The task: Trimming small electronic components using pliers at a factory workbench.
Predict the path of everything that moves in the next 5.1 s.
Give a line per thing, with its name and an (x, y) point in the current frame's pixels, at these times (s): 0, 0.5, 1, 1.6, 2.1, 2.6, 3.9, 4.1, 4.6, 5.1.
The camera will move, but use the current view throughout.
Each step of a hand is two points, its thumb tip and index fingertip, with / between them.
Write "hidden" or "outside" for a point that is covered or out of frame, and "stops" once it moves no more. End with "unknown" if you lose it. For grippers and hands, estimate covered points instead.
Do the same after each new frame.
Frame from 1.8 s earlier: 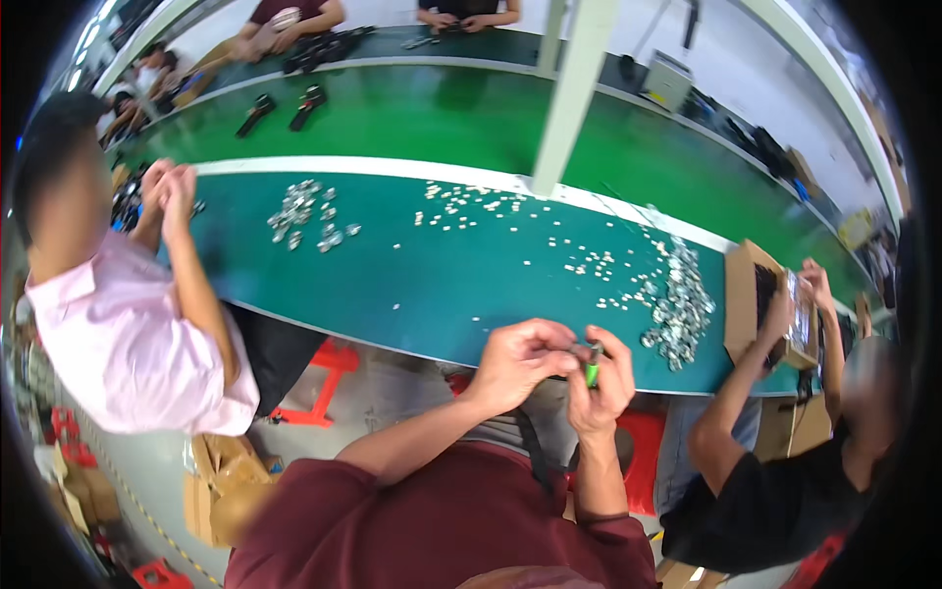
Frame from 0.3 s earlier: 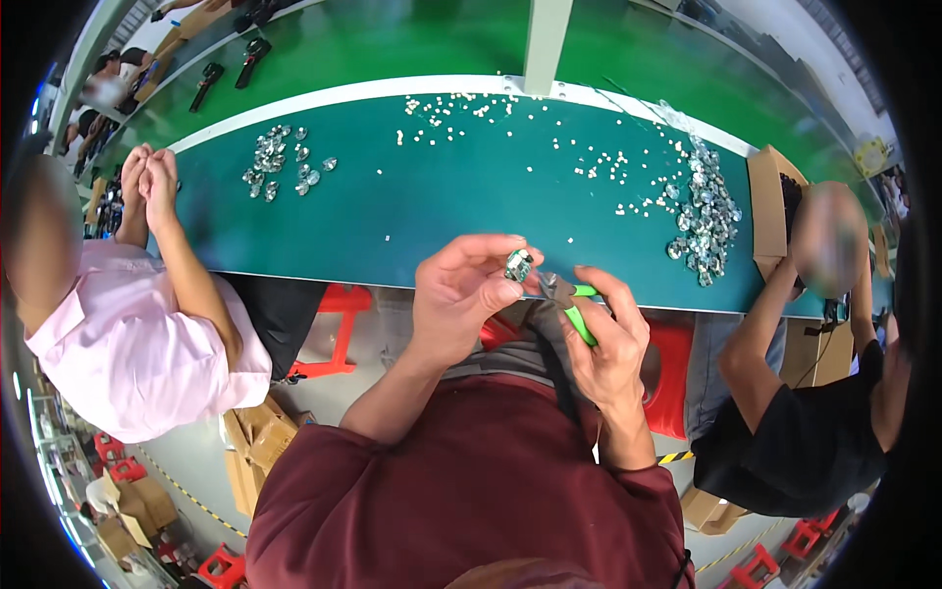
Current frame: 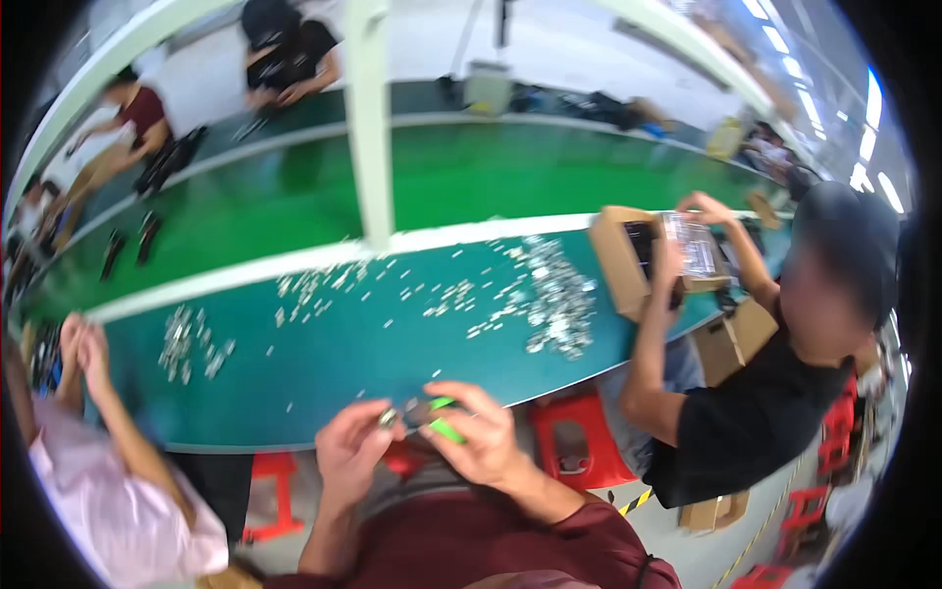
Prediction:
green-handled cutting pliers: (428, 415) (425, 430) (438, 428) (423, 436) (426, 438) (404, 447) (425, 449) (575, 400) (501, 330) (523, 326)
small round circuit board component: (389, 418) (403, 426) (379, 415) (365, 434) (372, 430) (355, 435) (368, 449) (322, 427) (326, 424) (209, 352)
left hand: (389, 432)/(387, 403) (403, 427)/(414, 411) (378, 423)/(382, 391) (362, 451)/(365, 410) (388, 449)/(369, 405) (366, 451)/(355, 417) (383, 460)/(376, 435) (339, 437)/(334, 416) (334, 433)/(319, 411) (214, 355)/(209, 342)
right hand: (427, 431)/(433, 417) (421, 440)/(430, 426) (433, 444)/(444, 430) (446, 442)/(438, 428) (438, 451)/(444, 434) (426, 465)/(423, 449) (459, 460)/(440, 446) (544, 413)/(532, 392) (512, 349)/(503, 332) (529, 352)/(531, 328)

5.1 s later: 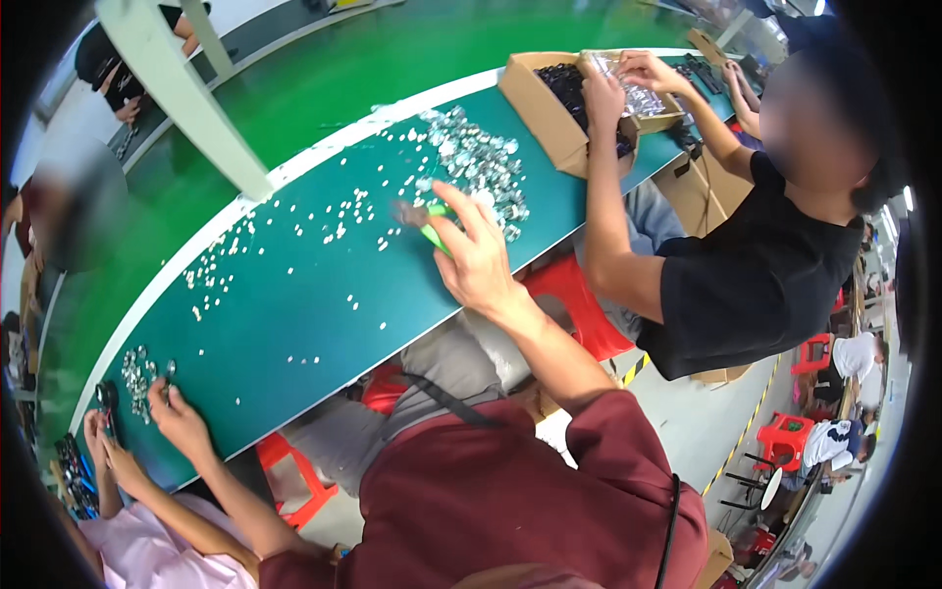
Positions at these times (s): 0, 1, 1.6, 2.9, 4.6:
green-handled cutting pliers: (422, 221) (469, 227) (439, 291) (369, 362) (342, 379)
small round circuit board component: hidden (420, 185) (374, 308) (334, 383) (278, 404)
left hand: (168, 389)/(159, 380) (414, 192)/(415, 174) (364, 311)/(367, 292) (330, 395)/(323, 376) (286, 420)/(268, 385)
right hand: (443, 248)/(431, 220) (471, 247)/(469, 221) (415, 309)/(426, 293) (351, 390)/(356, 365) (379, 381)/(347, 373)

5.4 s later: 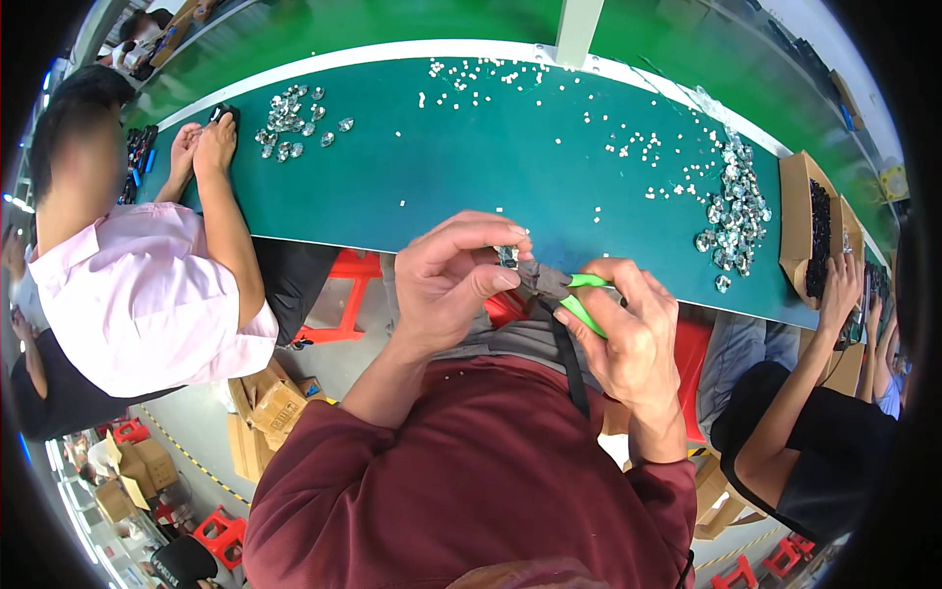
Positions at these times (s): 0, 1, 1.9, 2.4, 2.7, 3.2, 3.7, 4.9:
green-handled cutting pliers: (561, 287) (555, 288) (549, 302) (545, 297) (546, 293) (516, 290) (521, 285) (547, 288)
small round circuit board component: (508, 256) (496, 265) (485, 281) (477, 278) (478, 275) (455, 267) (462, 260) (476, 270)
left hand: (515, 278)/(516, 235) (505, 280)/(510, 247) (500, 306)/(498, 265) (495, 306)/(488, 261) (495, 302)/(489, 258) (476, 287)/(462, 250) (474, 283)/(463, 239) (494, 292)/(486, 253)
right hand: (567, 316)/(582, 296) (581, 315)/(575, 293) (575, 323)/(572, 302) (573, 320)/(564, 297) (576, 322)/(564, 293) (562, 317)/(550, 289) (556, 308)/(547, 287) (575, 313)/(567, 288)

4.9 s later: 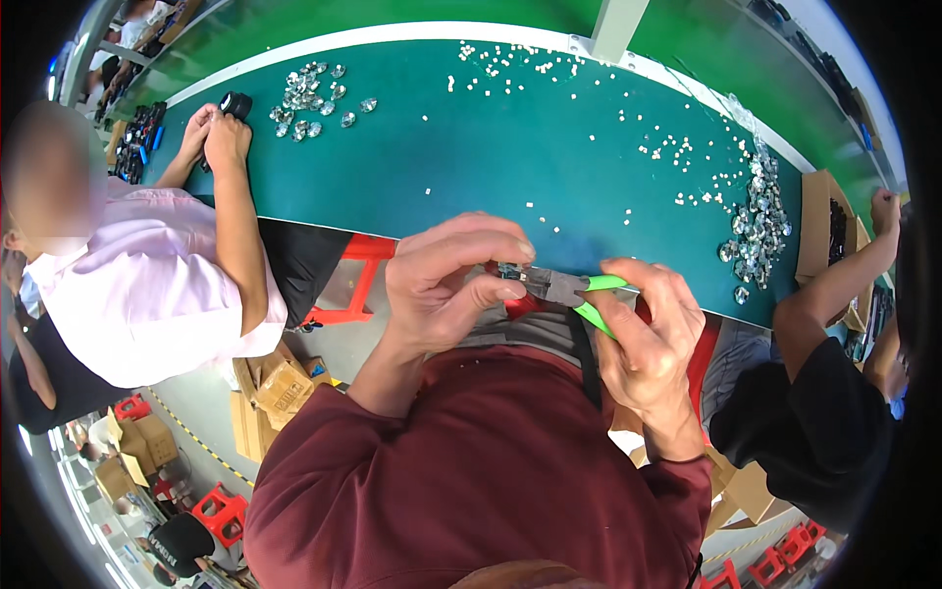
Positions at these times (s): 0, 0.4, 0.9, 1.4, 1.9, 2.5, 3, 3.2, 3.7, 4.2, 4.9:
green-handled cutting pliers: (575, 292) (575, 296) (576, 293) (574, 292) (578, 294) (576, 298) (694, 229) (658, 203) (652, 191) (644, 194) (601, 188)
small round circuit board component: (511, 272) (511, 279) (512, 276) (511, 275) (515, 278) (517, 284) (455, 248) (474, 250) (486, 244) (508, 236) (295, 130)
left hand: (528, 296)/(521, 255) (532, 305)/(525, 261) (530, 297)/(524, 259) (528, 295)/(521, 259) (533, 295)/(526, 260) (533, 300)/(528, 267) (470, 276)/(459, 228) (482, 277)/(475, 231) (490, 266)/(485, 224) (514, 250)/(503, 222) (308, 124)/(297, 119)
right hand: (601, 317)/(597, 293) (605, 316)/(599, 293) (601, 325)/(594, 298) (603, 323)/(591, 297) (605, 324)/(599, 297) (600, 324)/(602, 304) (695, 262)/(686, 231) (667, 232)/(661, 209) (661, 227)/(654, 187) (657, 229)/(649, 193) (618, 215)/(620, 193)

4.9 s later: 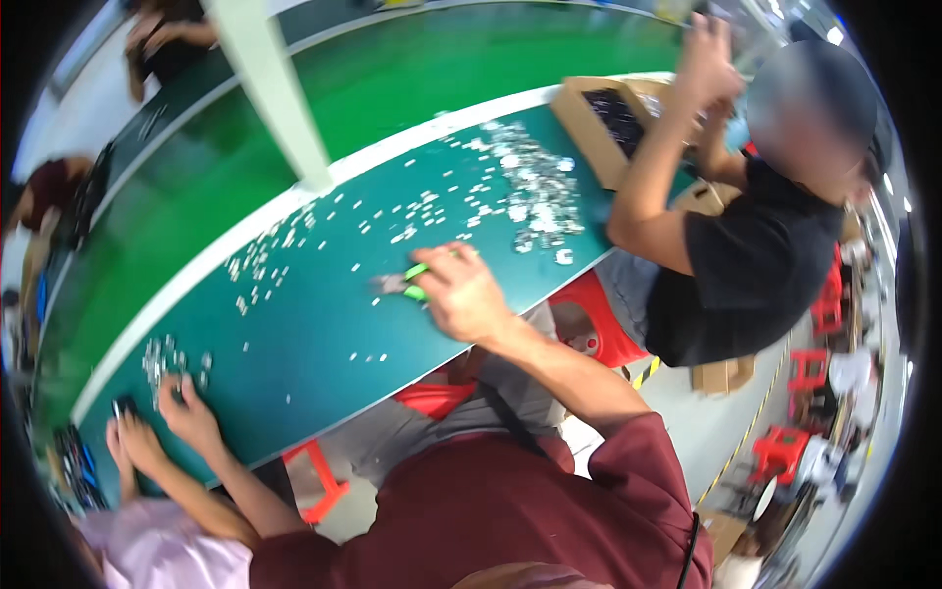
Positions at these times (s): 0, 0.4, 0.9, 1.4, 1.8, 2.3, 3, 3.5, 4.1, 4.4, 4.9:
green-handled cutting pliers: (403, 286) (398, 285) (390, 275) (392, 287) (384, 286) (495, 243) (496, 255) (555, 271) (551, 277) (541, 280) (526, 278)
small round circuit board component: hidden hidden hidden hidden hidden hidden hidden hidden hidden (507, 200) (474, 301)
left hand: (181, 380)/(171, 381) (180, 355)/(162, 345) (189, 396)/(164, 358) unknown
right hand: (432, 293)/(419, 277) (428, 295)/(420, 280) (417, 289)/(410, 276) (419, 294)/(414, 283) (421, 293)/(412, 279) (481, 255)/(475, 239) (485, 263)/(480, 248) (536, 274)/(535, 266) (529, 277)/(541, 279) (525, 281)/(533, 279) (493, 305)/(492, 287)

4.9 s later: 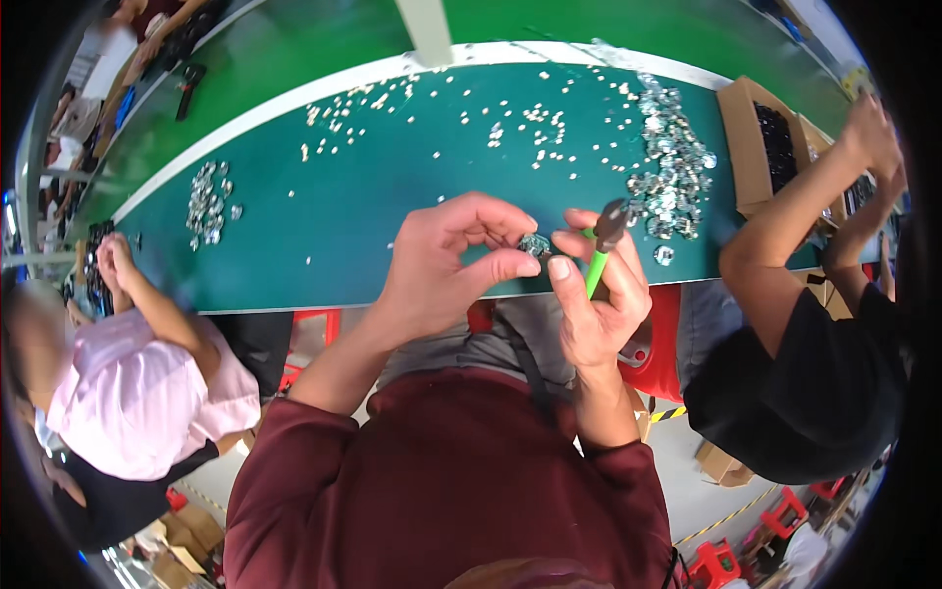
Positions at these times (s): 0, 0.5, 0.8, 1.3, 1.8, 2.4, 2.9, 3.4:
green-handled cutting pliers: (603, 246) (552, 269) (517, 284) (508, 296) (519, 273) (479, 313) (481, 315) (486, 317)
small round circuit board component: (533, 244) (455, 286) (445, 281) (441, 279) (430, 284) (408, 281) stops
left hand: (531, 260)/(529, 226) (450, 304)/(438, 277) (444, 307)/(430, 268) (433, 304)/(430, 266) (431, 306)/(419, 268) (408, 300)/(393, 275) (412, 301)/(394, 279) (415, 305)/(396, 285)

